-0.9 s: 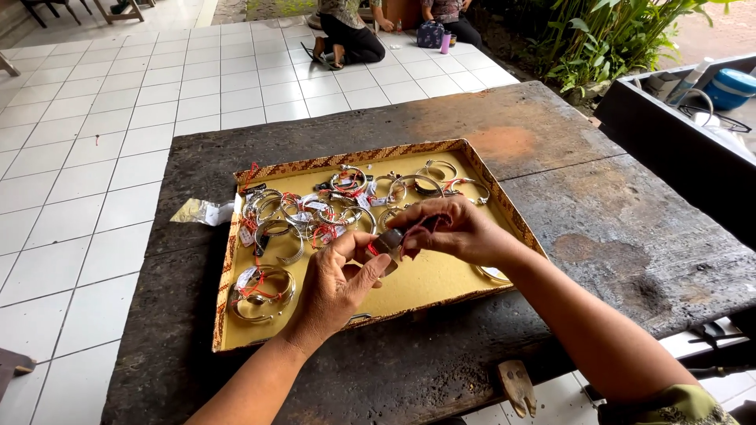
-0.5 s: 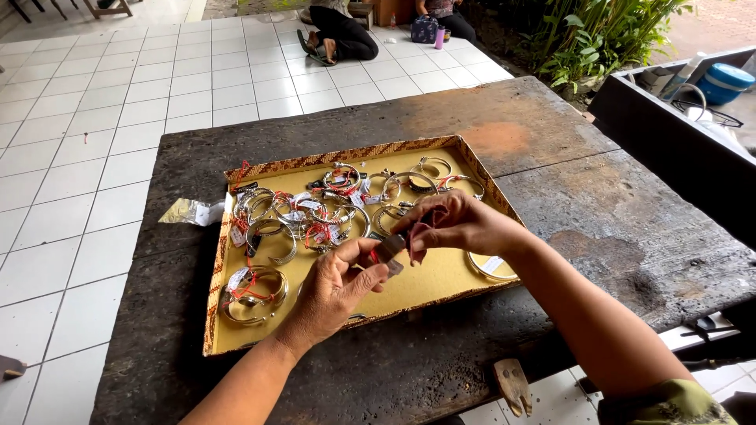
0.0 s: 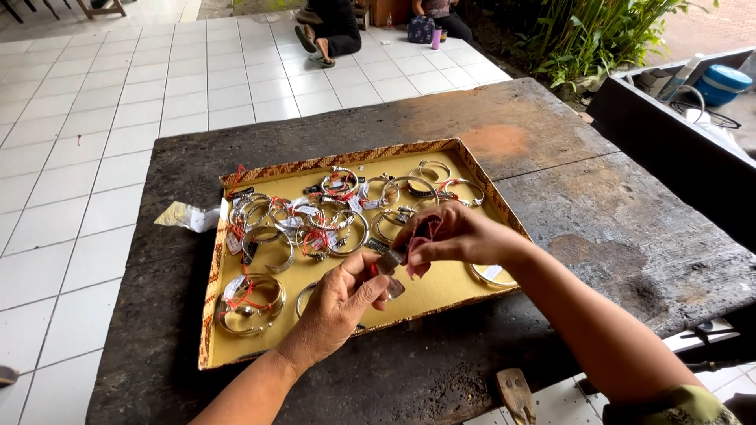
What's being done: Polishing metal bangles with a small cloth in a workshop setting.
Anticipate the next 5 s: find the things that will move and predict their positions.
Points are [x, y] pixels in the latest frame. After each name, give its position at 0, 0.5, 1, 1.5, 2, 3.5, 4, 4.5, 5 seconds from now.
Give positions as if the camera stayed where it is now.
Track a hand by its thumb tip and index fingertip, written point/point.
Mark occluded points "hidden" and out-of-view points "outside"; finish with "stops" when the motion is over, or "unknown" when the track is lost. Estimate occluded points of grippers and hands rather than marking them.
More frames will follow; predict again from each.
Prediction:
wide silver cuff bangle: [390, 270] [390, 278] [389, 291] [375, 270] [375, 267] [371, 248] [371, 257] hidden hidden
small pink polishing cloth: [422, 238] [405, 244] [399, 260] [393, 278] [394, 274] [382, 254] [385, 261] [381, 282] [379, 279]
left hand: [386, 278]/[393, 276] [386, 275]/[393, 274] [396, 293]/[399, 285] [391, 292]/[389, 293] [392, 296]/[388, 292] [353, 242]/[383, 218] [366, 244]/[396, 257] [383, 262]/[399, 270] [367, 264]/[410, 266]
right hand: [414, 262]/[393, 252] [402, 265]/[399, 259] [399, 286]/[419, 258] [385, 283]/[367, 253] [392, 279]/[371, 251] [371, 275]/[388, 253] [366, 279]/[375, 266] [382, 293]/[377, 258] [368, 299]/[384, 273]

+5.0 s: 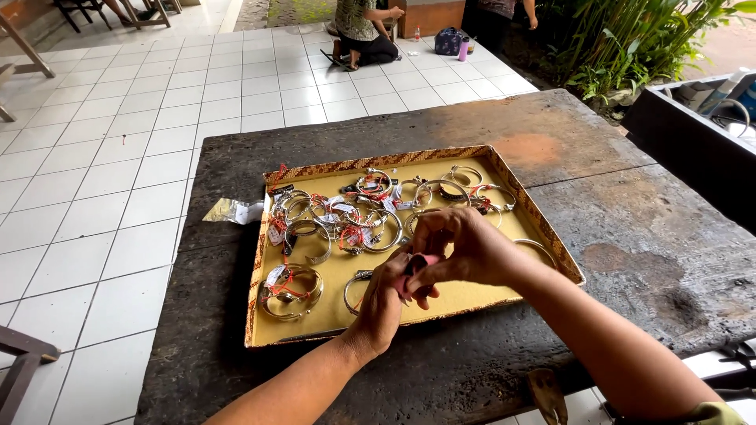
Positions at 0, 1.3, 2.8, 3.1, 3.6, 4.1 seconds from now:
wide silver cuff bangle: hidden [375, 248] [389, 241] [386, 242] [416, 274] [408, 272]
small pink polishing cloth: [417, 272] [402, 253] [436, 216] [407, 249] [449, 262] [435, 258]
left hand: [403, 259]/[443, 264] [348, 238]/[378, 220] [374, 215]/[375, 213] [377, 218]/[376, 219] [399, 275]/[410, 285] [397, 271]/[403, 280]
right hand: [407, 290]/[422, 267] [391, 257]/[410, 256] [428, 203]/[429, 196] [404, 251]/[402, 245] [446, 267]/[448, 260] [431, 264]/[434, 266]

